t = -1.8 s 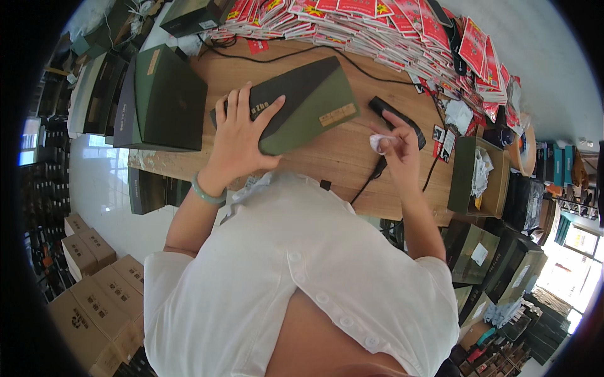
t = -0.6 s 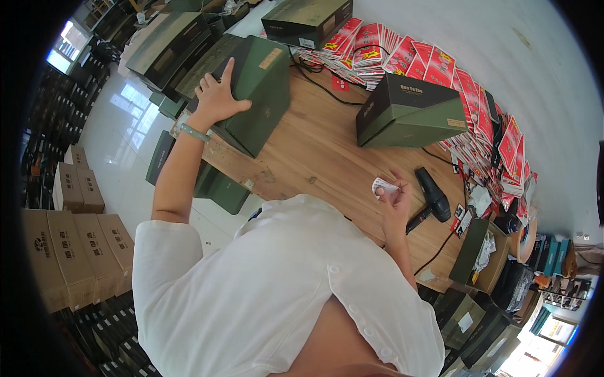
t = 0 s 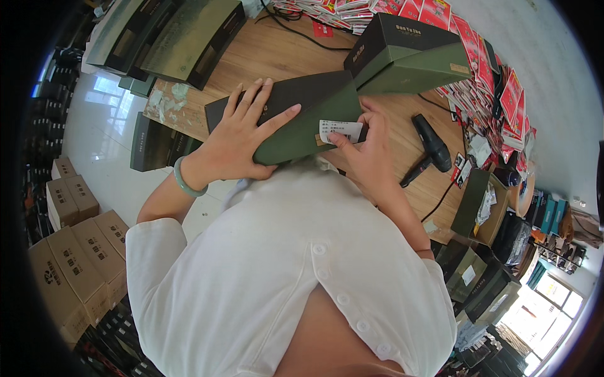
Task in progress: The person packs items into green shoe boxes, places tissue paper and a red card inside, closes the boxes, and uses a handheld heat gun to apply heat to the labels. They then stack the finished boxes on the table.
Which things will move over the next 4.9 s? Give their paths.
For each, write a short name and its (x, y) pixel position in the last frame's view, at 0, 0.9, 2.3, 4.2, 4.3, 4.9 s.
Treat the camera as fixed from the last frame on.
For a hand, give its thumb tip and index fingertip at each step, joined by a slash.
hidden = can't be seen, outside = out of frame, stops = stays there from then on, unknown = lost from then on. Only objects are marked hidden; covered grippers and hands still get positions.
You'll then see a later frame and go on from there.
left hand: (268, 163)/(299, 109) (289, 164)/(330, 144) (305, 164)/(337, 127) (299, 134)/(301, 104) (299, 134)/(301, 104) (299, 131)/(301, 97)
right hand: (331, 137)/(360, 123) (342, 130)/(356, 121) (342, 112)/(355, 117) (308, 161)/(343, 107) (308, 161)/(342, 107) (312, 170)/(322, 121)

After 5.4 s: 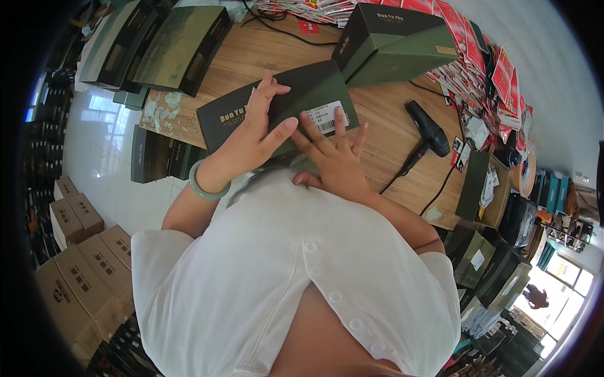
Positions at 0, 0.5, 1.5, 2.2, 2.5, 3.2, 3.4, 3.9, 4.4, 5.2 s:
green shoe box with shipping label: (393, 45) (393, 45) (393, 45) (393, 45) (398, 51) (401, 83) (395, 100) (391, 97) (411, 119) (411, 138)
green and black shoe box: (277, 111) (282, 119) (285, 150) (275, 116) stops
white barcode label: (327, 118) (325, 119) (334, 157) (319, 118) (318, 117) (308, 113) (307, 113) (309, 111) (306, 112) (303, 113)
left hand: (286, 121)/(287, 87) (241, 101)/(239, 75) (202, 164)/(228, 150) (202, 129)/(229, 130) (202, 126)/(228, 126) (198, 125)/(226, 127) stops
right hand: (293, 183)/(290, 132) (364, 128)/(387, 99) (376, 134)/(346, 106) (380, 61)/(395, 43) (371, 69)/(394, 49) (439, 108)/(433, 119) (441, 118)/(430, 118) (425, 114)/(439, 137) (390, 131)/(460, 120) (428, 183)/(464, 181)

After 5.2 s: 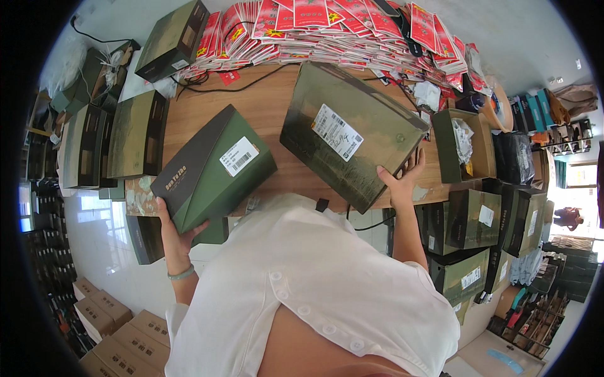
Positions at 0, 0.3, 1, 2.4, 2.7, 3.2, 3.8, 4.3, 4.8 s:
green shoe box with shipping label: (349, 134) (354, 113) (409, 122) (353, 79) (362, 71) (284, 79) (199, 130) (167, 170) (172, 213)
green and black shoe box: (214, 170) (213, 169) (214, 168) (214, 168) (214, 167) (204, 177) (217, 152) (229, 132) (229, 132)
white barcode label: (239, 156) (239, 156) (239, 157) (239, 156) (239, 155) (227, 169) (230, 160) (233, 153) (233, 153)
left hand: (157, 198)/(180, 192) (157, 199)/(181, 192) (157, 199)/(182, 193) (156, 198)/(182, 191) (155, 199)/(181, 191) (157, 199)/(180, 190) (157, 290)/(152, 232) (169, 314)/(159, 268) (206, 330)/(191, 305)
right hand: (379, 169)/(421, 149) (399, 161)/(411, 145) (381, 161)/(361, 156) (390, 133)/(357, 127) (390, 139)/(370, 122) (354, 165)/(332, 143) (227, 254)/(224, 212) (203, 271)/(197, 236) (224, 267)/(211, 248)

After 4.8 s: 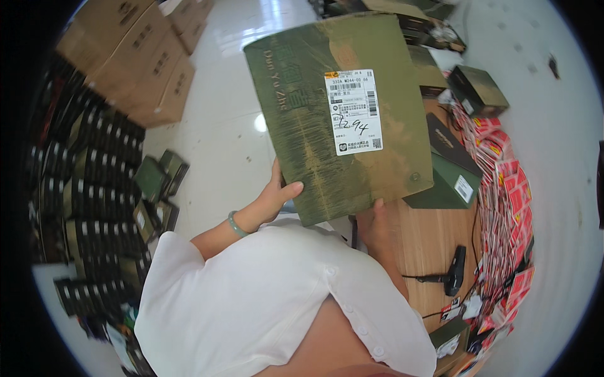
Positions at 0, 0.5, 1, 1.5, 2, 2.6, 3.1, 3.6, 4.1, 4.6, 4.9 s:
green shoe box with shipping label: (342, 113) (258, 177) (175, 194) (140, 189) (140, 189) (140, 189) (140, 189) hidden hidden hidden hidden
green and black shoe box: (445, 170) (445, 170) (445, 170) (445, 170) (445, 170) (428, 205) (444, 222) (447, 228) (445, 219) (441, 223) (439, 225)
white barcode label: (463, 188) (463, 188) (463, 188) (463, 188) (462, 195) (460, 202) (447, 212) (442, 222) (438, 222) stops
left hand: (299, 182)/(291, 152) (230, 198)/(252, 202) (153, 203)/(169, 222) (152, 195)/(150, 202) (195, 229)/(195, 226) (235, 218)/(233, 212) (302, 200)/(305, 189) (384, 185)/(433, 156) (382, 190)/(430, 163) (381, 192)/(429, 167) (382, 198)/(427, 168)
right hand: (378, 200)/(368, 177) (354, 230)/(356, 236) (319, 216)/(320, 220) (324, 233)/(326, 231) (332, 208)/(340, 199) (423, 176)/(449, 168) (392, 184)/(423, 171) (393, 206)/(422, 193) (452, 223)/(449, 221) (449, 224)/(448, 226) (448, 226)/(448, 226)

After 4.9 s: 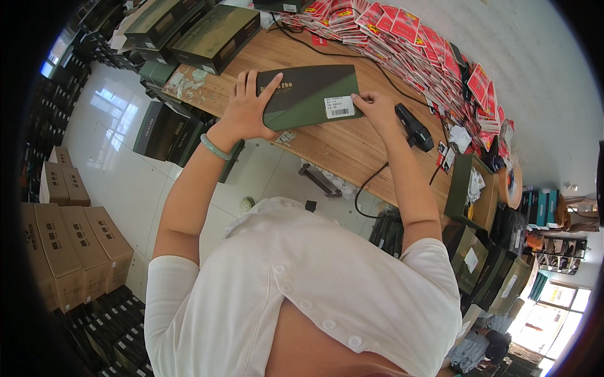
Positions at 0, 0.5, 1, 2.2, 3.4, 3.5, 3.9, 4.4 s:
green and black shoe box: (302, 97) (303, 97) (302, 96) (303, 95) (298, 98) (298, 98) (297, 109) (293, 130)
white barcode label: (339, 107) (340, 107) (339, 106) (339, 105) (335, 108) (336, 109) (333, 123) (322, 151)
left hand: (275, 133)/(281, 76) (274, 133)/(281, 77) (273, 133)/(281, 76) (270, 131)/(281, 75) (271, 135)/(281, 78) (272, 135)/(281, 79) (266, 145)/(280, 93) (245, 161)/(265, 115)
right hand: (353, 96)/(357, 98) (353, 97)/(358, 99) (353, 97)/(357, 100) (345, 94)/(355, 96) (350, 110)/(356, 97) (351, 110)/(356, 98) (359, 123)/(355, 112) (363, 121)/(336, 135)

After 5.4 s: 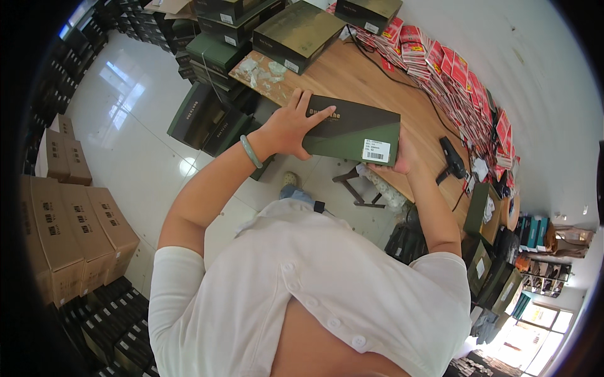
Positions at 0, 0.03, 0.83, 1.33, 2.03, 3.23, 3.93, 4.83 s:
green and black shoe box: (346, 130) (347, 127) (354, 89) (349, 105) (312, 133) (351, 74) (344, 81) (394, 24)
white barcode label: (376, 151) (376, 147) (381, 109) (376, 128) (329, 171) (389, 74) (379, 94) (393, 58)
left hand: (303, 153)/(333, 106) (303, 150)/(333, 102) (315, 104)/(347, 64) (303, 118)/(341, 79) (265, 150)/(303, 114) (341, 47)/(361, 43) (314, 62)/(347, 53) (343, 29)/(365, 18)
right hand: (397, 120)/(370, 132) (397, 117)/(370, 129) (400, 91)/(374, 98) (405, 106)/(371, 114) (374, 142)/(350, 150) (399, 102)/(382, 98) (389, 103)/(370, 107) (439, 53)/(422, 55)

